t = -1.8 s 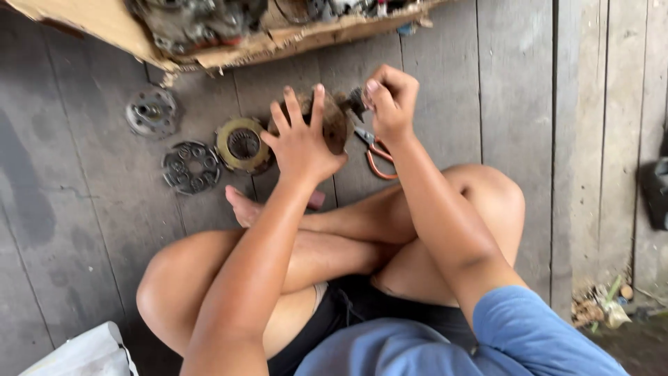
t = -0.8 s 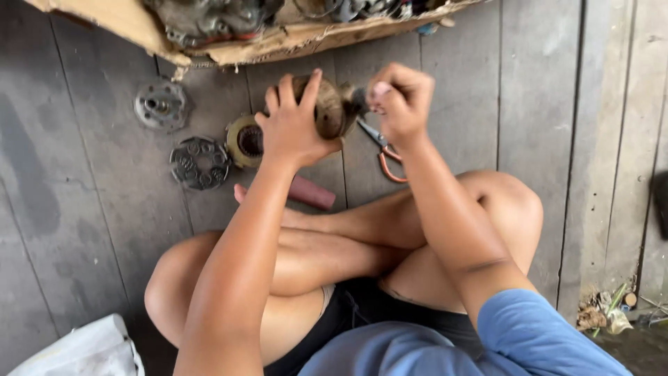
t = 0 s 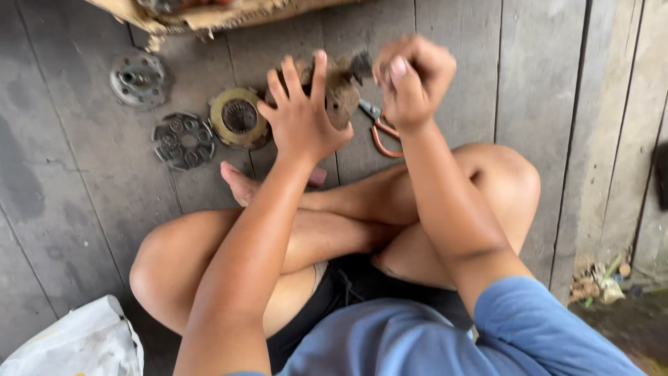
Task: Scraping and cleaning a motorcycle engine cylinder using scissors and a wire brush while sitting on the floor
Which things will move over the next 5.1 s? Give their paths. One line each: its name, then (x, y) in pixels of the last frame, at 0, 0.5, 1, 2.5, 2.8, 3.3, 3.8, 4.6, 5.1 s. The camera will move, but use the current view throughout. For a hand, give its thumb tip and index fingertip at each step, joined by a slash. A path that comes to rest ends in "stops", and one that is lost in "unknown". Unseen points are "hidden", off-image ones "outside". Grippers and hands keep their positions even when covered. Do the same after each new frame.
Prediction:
wire brush with red handle: (366, 66) (371, 54) (366, 67) (357, 48) (367, 61) (365, 58) (367, 75) (368, 73) (365, 82)
left hand: (340, 129)/(318, 55) (347, 133)/(324, 57) (348, 134)/(325, 59) (351, 130)/(316, 57) (355, 121)/(317, 50) (349, 125)/(316, 50) (347, 122)/(315, 47) (347, 128)/(313, 50) (351, 130)/(320, 53)
right hand: (391, 68)/(388, 83) (389, 49)/(389, 66) (379, 53)/(377, 65) (378, 27)/(373, 47) outside/(377, 13) outside/(361, 18) (356, 9)/(366, 32) (371, 9)/(378, 30) (353, 22)/(368, 44)

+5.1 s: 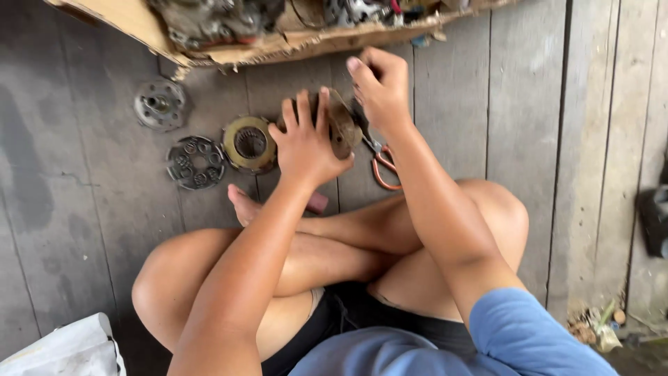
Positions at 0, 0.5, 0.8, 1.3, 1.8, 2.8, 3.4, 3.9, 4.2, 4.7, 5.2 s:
rusty finned engine cylinder: (323, 124) (319, 120) (319, 116) (321, 115) (318, 114) (315, 117) (299, 110) (310, 115) (310, 115) (308, 113) (309, 108)
wire brush with red handle: (359, 107) (357, 108) (360, 97) (364, 104) (374, 94) (453, 125) (400, 122) (359, 124) (339, 95) (334, 85) (339, 76)
left hand: (346, 151)/(319, 82) (345, 151)/(318, 80) (345, 149)/(316, 79) (343, 146)/(317, 76) (344, 147)/(315, 78) (313, 136)/(310, 88) (312, 143)/(292, 88) (325, 140)/(310, 92) (329, 133)/(312, 96) (324, 132)/(311, 90) (323, 138)/(310, 93)
right hand: (349, 56)/(362, 74) (341, 64)/(353, 80) (353, 53)/(361, 69) (371, 74)/(377, 89) (389, 64)/(392, 79) (482, 112)/(479, 122) (411, 141)/(421, 133) (379, 164)/(374, 132) (363, 136)/(353, 100) (358, 124)/(352, 90) (363, 125)/(352, 93)

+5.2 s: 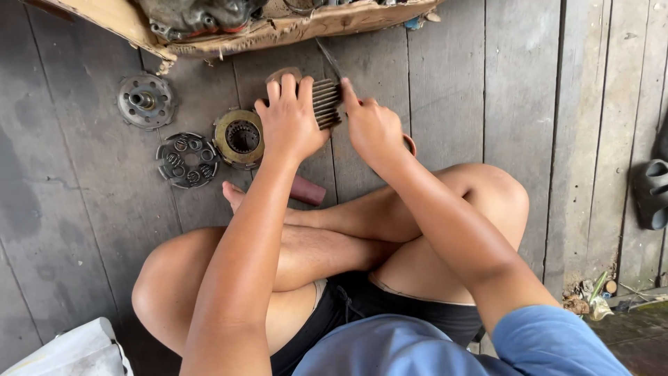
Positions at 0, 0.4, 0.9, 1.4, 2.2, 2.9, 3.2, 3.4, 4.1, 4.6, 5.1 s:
wire brush with red handle: (334, 69) (343, 71) (346, 101) (356, 115) (349, 106) (329, 76) (359, 116) (341, 89) (380, 135) (368, 102) (356, 109)
left hand: (320, 133)/(305, 87) (320, 124)/(306, 83) (323, 129)/(311, 84) (319, 133)/(308, 85) (321, 132)/(307, 87) (323, 135)/(310, 89) (327, 136)/(309, 92) (323, 136)/(307, 90) (320, 135)/(303, 89) (329, 136)/(310, 95) (314, 124)/(291, 75)
right hand: (360, 117)/(348, 86) (361, 120)/(354, 84) (371, 142)/(363, 108) (379, 145)/(368, 113) (372, 140)/(364, 107) (362, 110)/(348, 86) (385, 145)/(371, 123) (364, 108)/(348, 90) (407, 149)/(385, 131) (394, 140)/(381, 112) (385, 147)/(373, 107)

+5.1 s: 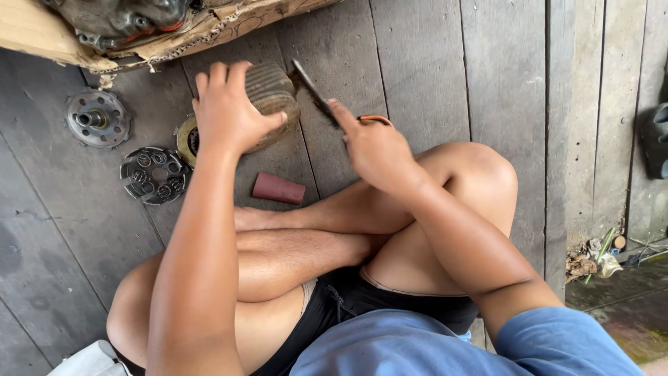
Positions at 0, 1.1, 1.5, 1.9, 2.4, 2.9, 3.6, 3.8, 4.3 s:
rusty finned engine cylinder: (259, 100) (263, 95) (265, 89) (271, 92) (268, 92) (266, 97) (270, 93) (269, 93) (269, 100)
wire brush with red handle: (318, 97) (304, 84) (308, 75) (335, 71) (313, 75) (303, 51) (312, 45) (323, 56) (307, 75)
left hand: (279, 117)/(244, 65) (290, 97)/(252, 51) (295, 97)/(257, 52) (295, 96)/(258, 49) (295, 100)/(258, 54) (292, 96)/(253, 53) (294, 94)/(253, 51) (295, 97)/(259, 49) (293, 103)/(261, 55)
right hand: (354, 136)/(336, 94) (337, 124)/(317, 90) (344, 130)/(323, 91) (365, 121)/(344, 82) (347, 125)/(331, 86) (321, 109)/(320, 68) (328, 97)/(326, 52) (337, 109)/(333, 63) (338, 124)/(329, 84)

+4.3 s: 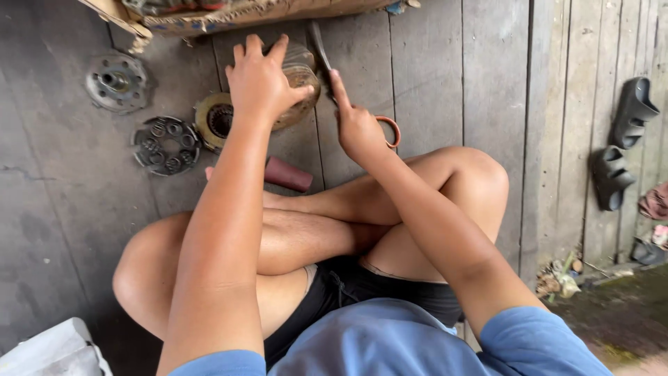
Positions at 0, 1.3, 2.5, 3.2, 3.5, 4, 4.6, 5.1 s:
wire brush with red handle: (325, 63) (350, 90) (373, 72) (345, 96) (338, 53) (340, 71) (335, 49) (344, 69)
left hand: (306, 88)/(282, 39) (313, 111)/(312, 59) (307, 114)/(299, 61) (311, 109)/(300, 66) (309, 108)/(301, 68) (317, 106)/(300, 58) stops
right hand: (347, 112)/(345, 71) (335, 131)/(334, 83) (384, 106)/(389, 101) (365, 135)/(361, 101) (354, 97)/(350, 65) (359, 120)/(352, 83) (361, 103)/(350, 64) (365, 111)/(355, 79)

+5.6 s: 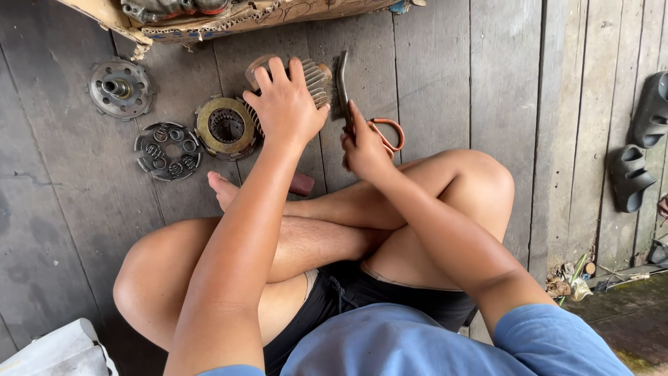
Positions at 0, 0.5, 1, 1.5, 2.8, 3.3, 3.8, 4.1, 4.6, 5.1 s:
rusty finned engine cylinder: (292, 90) (292, 89) (294, 84) (292, 82) (290, 91) (295, 94) (302, 118) (310, 136) (307, 125) (306, 95)
wire brush with red handle: (344, 96) (343, 83) (360, 101) (347, 65) (356, 72) (374, 73) (392, 90) (377, 104) (378, 98) (383, 92)
left hand: (319, 105)/(291, 65) (317, 106)/(292, 67) (320, 99)/(291, 61) (318, 99)/(290, 64) (314, 100)/(286, 56) (318, 118)/(299, 71) (323, 148)/(323, 108) (326, 172)/(336, 148) (337, 142)/(312, 105) (339, 125)/(349, 90)
right hand: (348, 137)/(351, 99) (347, 127)/(353, 89) (361, 115)/(362, 118) (344, 85)/(345, 88) (352, 81)/(346, 96) (368, 92)/(369, 94) (393, 120)/(392, 119) (383, 126)/(383, 122) (383, 121)/(382, 119) (386, 118)/(388, 112)

